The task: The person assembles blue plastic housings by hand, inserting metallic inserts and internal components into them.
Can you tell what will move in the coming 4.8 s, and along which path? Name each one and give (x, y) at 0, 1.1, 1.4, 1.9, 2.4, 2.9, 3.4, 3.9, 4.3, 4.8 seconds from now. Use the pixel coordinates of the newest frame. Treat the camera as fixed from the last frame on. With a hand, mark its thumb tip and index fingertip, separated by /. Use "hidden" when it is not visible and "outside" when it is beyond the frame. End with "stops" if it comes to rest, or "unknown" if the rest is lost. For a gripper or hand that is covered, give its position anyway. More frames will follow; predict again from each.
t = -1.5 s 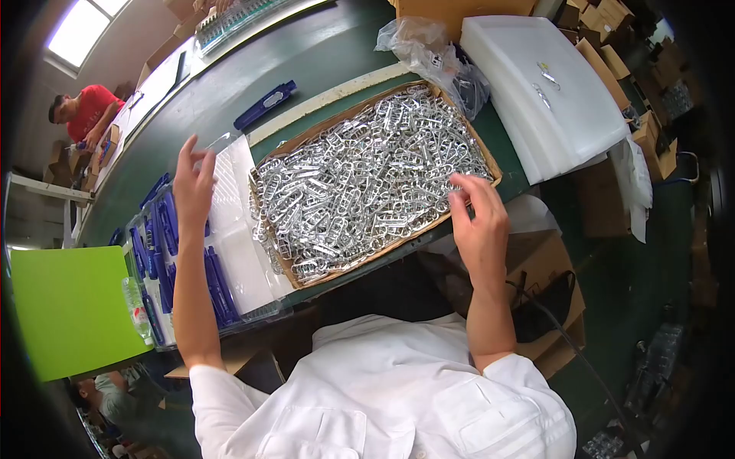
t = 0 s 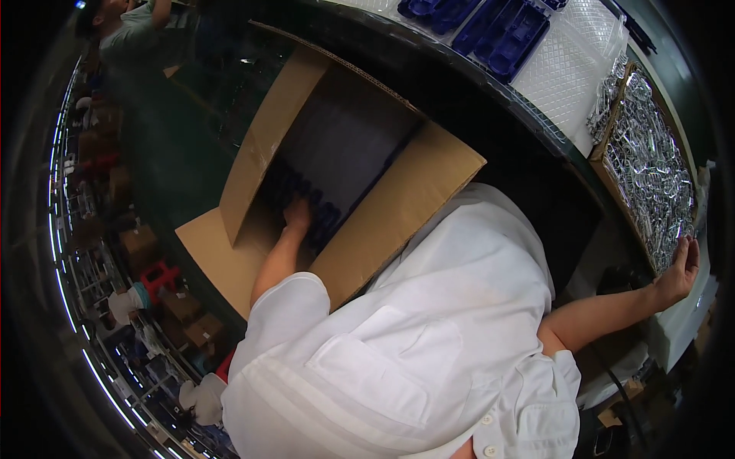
blue plastic housing: hidden (347, 141) (342, 136) (562, 201) (598, 264) (592, 253) (600, 251) (595, 249) (599, 258) (601, 256)
oval chrome insert: hidden hidden (658, 229) (651, 261) (618, 280) (610, 261) (606, 251) (604, 250) (616, 265) (616, 266)
left hand: (314, 202)/(307, 194) (339, 152)/(332, 146) (341, 147)/(342, 148) (540, 216)/(562, 200) (590, 277)/(602, 273) (583, 262)/(594, 260) (599, 255)/(596, 260) (607, 252)/(605, 255) (586, 268)/(621, 237) (588, 264)/(623, 241)
right hand: (688, 242)/(695, 237) (682, 252)/(686, 247) (666, 234)/(671, 227) (662, 265)/(667, 260) (625, 285)/(633, 287) (619, 262)/(630, 269) (613, 258)/(627, 252) (613, 246)/(629, 236) (616, 283)/(644, 268) (616, 277)/(643, 264)

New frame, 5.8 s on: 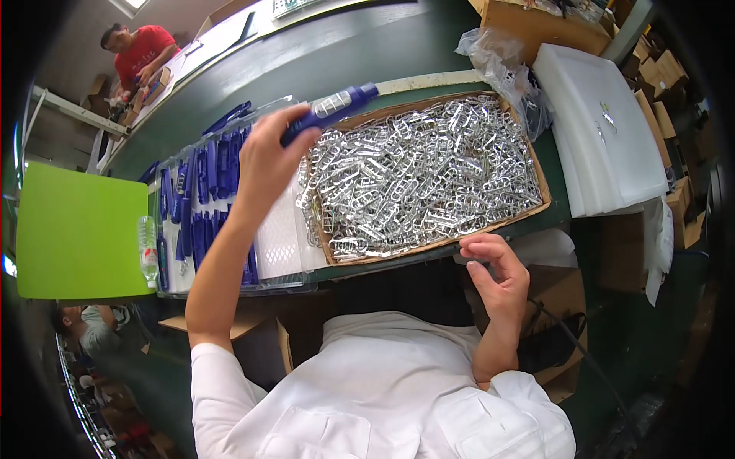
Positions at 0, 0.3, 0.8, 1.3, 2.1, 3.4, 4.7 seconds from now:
blue plastic housing: (326, 112) (331, 63) (319, 89) hidden hidden hidden hidden
oval chrome insert: (332, 104) (334, 59) hidden hidden hidden hidden hidden
blue plastic housing: hidden hidden hidden hidden hidden (345, 351) (377, 317)
oval chrome insert: hidden hidden hidden hidden (498, 149) (359, 331) (371, 322)
left hand: (314, 131)/(304, 109) (323, 70)/(315, 59) (219, 207)/(213, 187) (267, 391)/(272, 389) (295, 392)/(281, 388) (322, 360)/(348, 325) (371, 340)/(384, 315)
right hand: (469, 264)/(471, 247) (493, 250)/(496, 235) (452, 143)/(452, 139) (476, 118)/(477, 105) (508, 153)/(509, 138) (372, 325)/(365, 320) (390, 306)/(390, 308)

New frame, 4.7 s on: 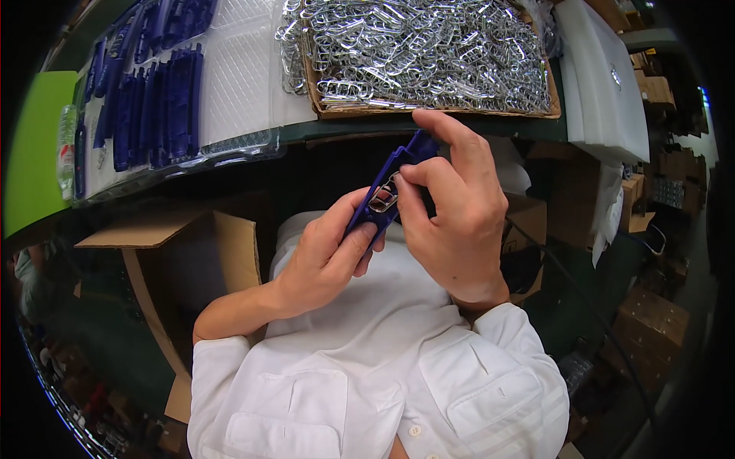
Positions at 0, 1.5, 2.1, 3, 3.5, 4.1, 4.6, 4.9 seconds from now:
blue plastic housing: (385, 193) (386, 170) (390, 173) (386, 177) (377, 175) (382, 175) stops
oval chrome insert: (384, 196) (379, 179) (384, 178) (384, 188) (381, 172) (381, 175) (386, 175) (387, 178)
left hand: (367, 230)/(386, 195) (376, 184)/(383, 200) (371, 187)/(375, 188) (375, 196)/(376, 187) (370, 181)/(373, 174) (371, 188)/(382, 166) (370, 197)/(386, 168) (370, 200)/(387, 173)
right hand: (412, 174)/(419, 174) (392, 169)/(397, 144) (393, 174)/(401, 154) (393, 171)/(398, 153) (394, 170)/(408, 138) (403, 165)/(409, 158) (411, 167)/(414, 161) (411, 168)/(416, 163)

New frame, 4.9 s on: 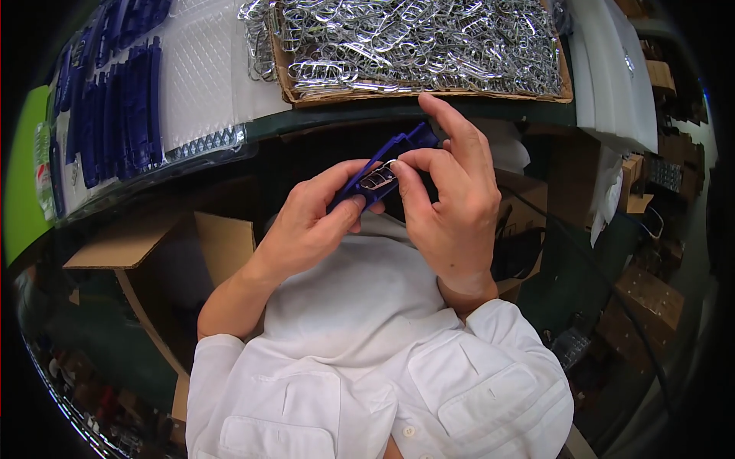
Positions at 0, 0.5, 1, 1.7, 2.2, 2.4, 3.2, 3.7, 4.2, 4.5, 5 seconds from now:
blue plastic housing: (378, 173) (369, 174) (375, 176) (369, 154) (373, 158) (374, 168) (378, 189) (388, 185) (418, 210) (421, 202) (416, 178)
oval chrome insert: (378, 177) (369, 174) (372, 179) (363, 160) (367, 165) (367, 175) (382, 188) (407, 199) (445, 216) (454, 205) (457, 174)
left hand: (359, 199)/(378, 166) (357, 199)/(375, 167) (363, 197)/(374, 183) (357, 172)/(357, 191) (361, 175)/(361, 190) (362, 179)/(366, 189) (366, 210)/(382, 198) (367, 230)/(388, 172) (395, 251)/(417, 182) (389, 247)/(404, 173) (360, 224)/(372, 150)
right hand: (406, 163)/(412, 158) (396, 158)/(405, 160) (395, 165)/(415, 135) (372, 157)/(394, 137) (381, 152)/(393, 136) (381, 160)/(384, 138) (406, 168)/(395, 138) (419, 173)/(422, 138) (470, 243)/(496, 153) (468, 235)/(497, 156) (477, 212)/(498, 132)

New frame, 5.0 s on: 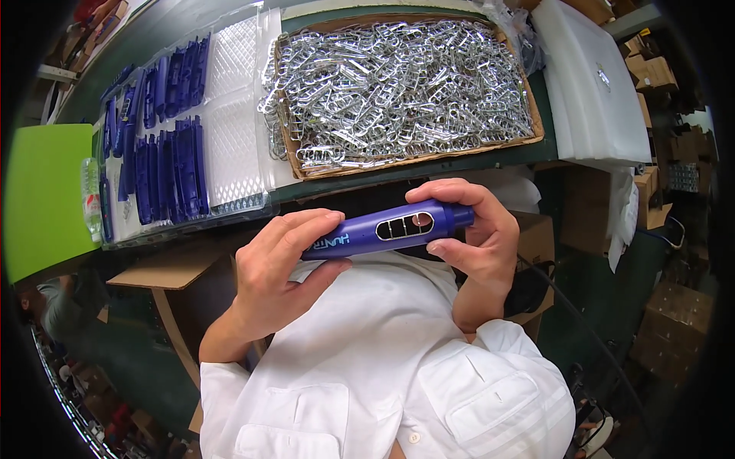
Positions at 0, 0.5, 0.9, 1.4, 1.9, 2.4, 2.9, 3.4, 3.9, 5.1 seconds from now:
blue plastic housing: (387, 229) (388, 227) (398, 229) (391, 219) outside outside outside hidden hidden hidden
oval chrome insert: (404, 226) (404, 230) (415, 228) (409, 211) outside hidden hidden hidden hidden hidden
oval chrome insert: hidden hidden hidden hidden hidden hidden hidden (498, 51) hidden (364, 263)
left hand: (345, 262)/(341, 215) (333, 248)/(336, 208) (342, 253)/(345, 216) (334, 249)/(338, 208) outside outside (144, 269)/(137, 252) (246, 353)/(244, 355) (249, 343)/(236, 341) (260, 311)/(294, 258)
right hand: (424, 252)/(432, 192) (424, 255)/(437, 198) (434, 249)/(446, 192) (431, 234)/(437, 173) (445, 201)/(451, 163) (483, 174)/(491, 150) (460, 93)/(455, 76) (499, 67)/(499, 57) (491, 80)/(490, 66) (384, 266)/(392, 262)

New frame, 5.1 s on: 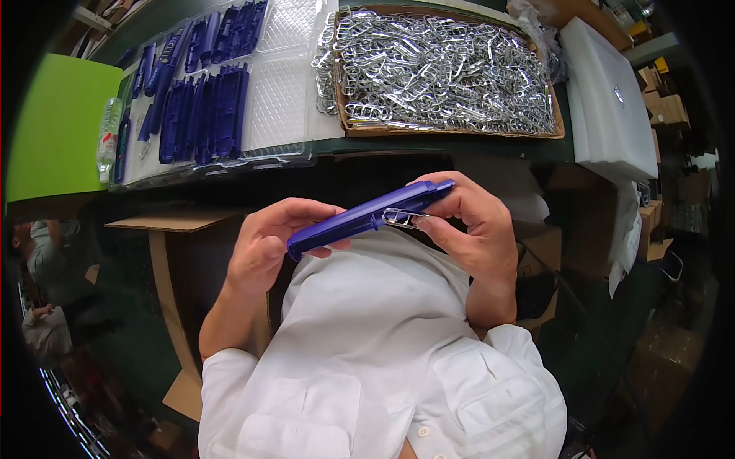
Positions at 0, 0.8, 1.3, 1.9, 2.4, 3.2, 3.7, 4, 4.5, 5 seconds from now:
blue plastic housing: (367, 217) (397, 202) (404, 201) (396, 197) (400, 193) (390, 215) (405, 212) (410, 202) (411, 191) (411, 191)
oval chrome insert: (401, 217) (435, 209) (404, 200) (396, 195) (395, 193) (398, 204) (412, 209) (416, 201) (417, 188) (417, 190)
left hand: (292, 240)/(331, 201) (383, 223)/(396, 210) (386, 224)/(400, 210) (381, 224)/(398, 206) (389, 204)/(397, 215) (369, 193)/(401, 221) (378, 240)/(382, 185) (381, 231)/(385, 177) (386, 222)/(387, 170) (384, 220)/(388, 172)
right hand: (420, 222)/(429, 219) (456, 202)/(453, 184) (427, 188)/(432, 177) (415, 183)/(416, 169) (406, 189)/(419, 166) (426, 174)/(411, 162) (450, 211)/(443, 172) (449, 198)/(447, 164) (448, 187)/(444, 154) (447, 187)/(443, 155)

